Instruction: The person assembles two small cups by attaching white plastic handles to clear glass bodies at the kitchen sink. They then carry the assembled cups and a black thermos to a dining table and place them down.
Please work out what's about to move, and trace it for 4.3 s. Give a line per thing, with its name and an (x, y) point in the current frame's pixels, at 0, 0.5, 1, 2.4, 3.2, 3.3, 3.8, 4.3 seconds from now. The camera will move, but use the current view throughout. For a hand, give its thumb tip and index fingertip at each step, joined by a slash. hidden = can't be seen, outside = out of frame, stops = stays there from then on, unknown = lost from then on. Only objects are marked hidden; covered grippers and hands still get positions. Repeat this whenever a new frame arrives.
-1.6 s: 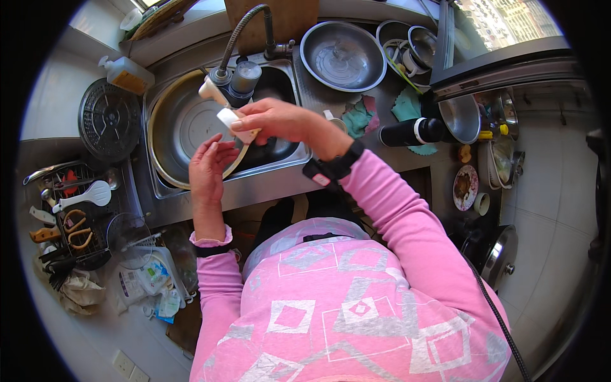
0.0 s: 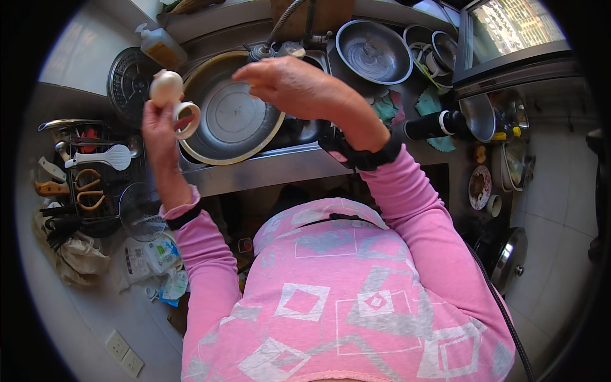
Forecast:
white flip-top cup lid: (178, 105) (231, 126) (226, 107) (279, 157) (284, 133) (290, 136) (301, 140) (304, 143)
translucent amber silicone seal: hidden (299, 115) (286, 101) (318, 153) (336, 141) (333, 137) (320, 139) (307, 145)
left hand: (167, 102)/(168, 95) (224, 119)/(224, 116) (225, 117)/(221, 121) (267, 149)/(291, 135) (257, 121)/(281, 116) (264, 122)/(290, 119) (276, 123)/(308, 119) (277, 127)/(308, 124)
right hand: (251, 94)/(238, 80) (291, 115)/(289, 111) (283, 120)/(282, 109) (294, 159)/(308, 142) (345, 129)/(331, 117) (339, 132)/(329, 116) (323, 142)/(325, 121) (314, 146)/(318, 128)

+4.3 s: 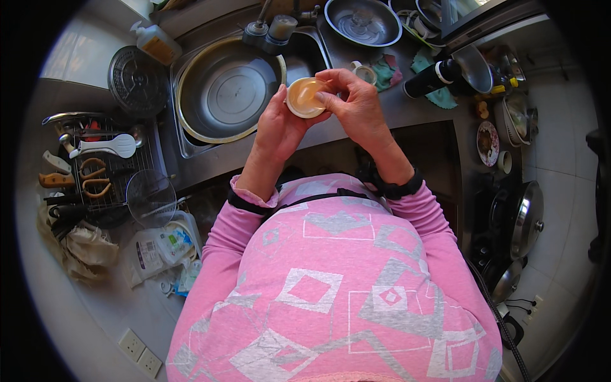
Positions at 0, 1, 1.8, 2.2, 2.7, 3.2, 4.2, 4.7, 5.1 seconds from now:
white flip-top cup lid: (306, 98) (308, 97) (306, 96) (308, 93) (305, 85) (303, 84) (296, 87) (317, 104) (323, 109)
translucent amber silicone seal: (309, 96) (337, 90) (325, 88) (319, 88) (310, 82) (306, 81) (297, 87) (317, 104) (323, 109)
left hand: (279, 86)/(308, 80) (279, 84)/(308, 80) (282, 85)/(307, 81) (281, 83)/(308, 76) (274, 82)/(302, 75) (275, 82)/(301, 75) (289, 84)/(292, 75) (311, 96)/(315, 85) (314, 100)/(322, 89)
right hand: (316, 96)/(318, 79) (354, 85)/(347, 71) (334, 87)/(338, 73) (328, 87)/(327, 75) (314, 87)/(320, 72) (311, 87)/(318, 76) (323, 82)/(319, 65) (320, 92)/(318, 87) (325, 98)/(323, 93)

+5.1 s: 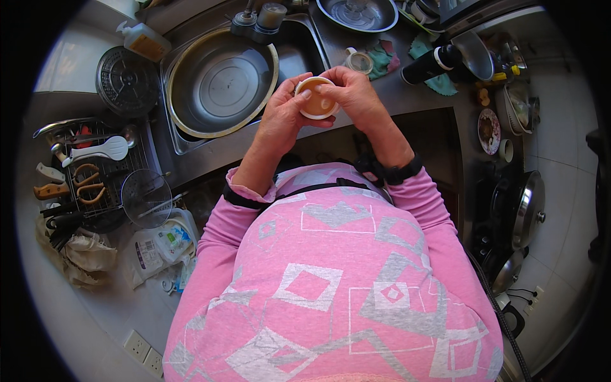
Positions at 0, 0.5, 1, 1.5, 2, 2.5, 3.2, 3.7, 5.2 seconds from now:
white flip-top cup lid: (316, 98) (315, 98) (320, 94) (310, 87) (298, 84) (298, 90) (303, 89) (301, 87) (303, 82)
translucent amber silicone seal: (316, 98) (315, 99) (321, 100) (313, 95) (304, 90) (300, 89) (312, 79) (319, 97) (304, 81)
left hand: (306, 89)/(314, 78) (307, 90)/(311, 78) (318, 98)/(313, 68) (302, 99)/(298, 81) (299, 93)/(277, 77) (286, 86)/(286, 83) (283, 86)/(292, 82) (282, 87)/(284, 80) (282, 85)/(289, 75)
right hand: (318, 87)/(316, 82) (316, 88)/(318, 84) (321, 92)/(318, 78) (318, 100)/(320, 67) (310, 100)/(314, 67) (311, 100)/(311, 75) (328, 77)/(324, 67) (329, 81)/(321, 84) (317, 78)/(321, 71)

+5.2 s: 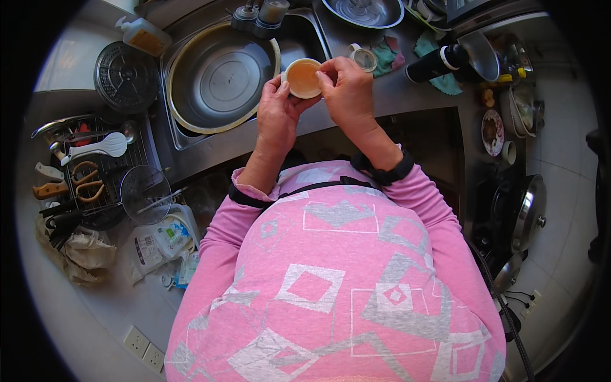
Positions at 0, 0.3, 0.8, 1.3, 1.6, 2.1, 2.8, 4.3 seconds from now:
translucent amber silicone seal: (305, 77) (307, 78) (305, 76) (301, 79) (300, 83) (302, 87) stops
left hand: (284, 81)/(291, 71) (283, 80)/(287, 67) (286, 81)/(287, 70) (291, 87)/(285, 72) (295, 92)/(285, 74) (293, 95)/(286, 74) (294, 84)/(293, 75) (293, 79)/(295, 68)
right hand: (320, 75)/(324, 68) (322, 73)/(323, 62) (319, 74)/(327, 76) (314, 76)/(320, 75) (312, 78)/(319, 76) (310, 86)/(313, 80) (302, 82)/(307, 74) (302, 78)/(302, 70)

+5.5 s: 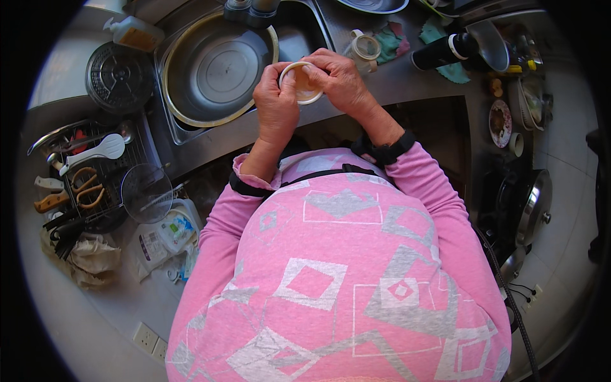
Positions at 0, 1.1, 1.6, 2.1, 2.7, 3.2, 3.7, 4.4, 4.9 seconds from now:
white flip-top cup lid: (301, 83) (298, 84) (304, 75) (310, 80) (307, 73) (310, 78) (307, 69) (306, 80) (298, 75)
translucent amber silicone seal: (302, 83) (300, 84) (304, 76) (311, 82) (307, 73) (310, 80) (307, 69) (306, 81) (298, 73)
left hand: (292, 71)/(292, 68) (292, 70)/(291, 69) (291, 65)/(292, 65) (299, 67)/(303, 67) (294, 63)/(303, 64) (297, 67)/(302, 66) (294, 68)/(298, 57) (296, 69)/(301, 65) (289, 67)/(288, 59)
right hand: (306, 68)/(297, 64) (305, 70)/(296, 61) (309, 63)/(300, 55) (313, 65)/(298, 59) (304, 65)/(300, 53) (304, 66)/(300, 59) (312, 61)/(307, 47) (310, 68)/(301, 63) (307, 73)/(302, 63)

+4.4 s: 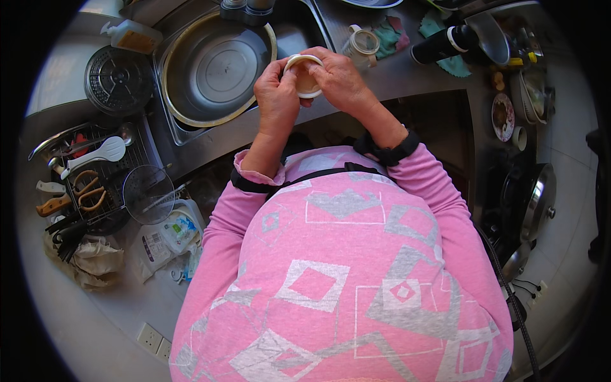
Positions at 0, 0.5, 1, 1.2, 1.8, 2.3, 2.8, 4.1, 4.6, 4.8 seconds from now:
white flip-top cup lid: (305, 76) (296, 71) (303, 70) (298, 73) (304, 73) (302, 65) (308, 72) (295, 78) (292, 73) (291, 70)
translucent amber silicone seal: (305, 77) (296, 69) (303, 69) (298, 72) (304, 72) (302, 64) (309, 72) (295, 77) (292, 73) (291, 69)
left hand: (294, 66)/(299, 62) (286, 64)/(285, 56) (292, 69)/(287, 57) (289, 72)/(284, 60) (307, 80)/(291, 58) (296, 71)/(283, 63) (306, 80)/(300, 73) (284, 72)/(290, 68) (280, 69)/(285, 63) (285, 73)/(286, 62)
right hand: (308, 64)/(298, 59) (305, 69)/(300, 59) (311, 58)/(301, 59) (304, 62)/(297, 59) (305, 85)/(296, 58) (314, 66)/(306, 49) (323, 71)/(310, 43) (307, 71)/(299, 73) (299, 63)/(297, 67) (294, 65)/(295, 63)

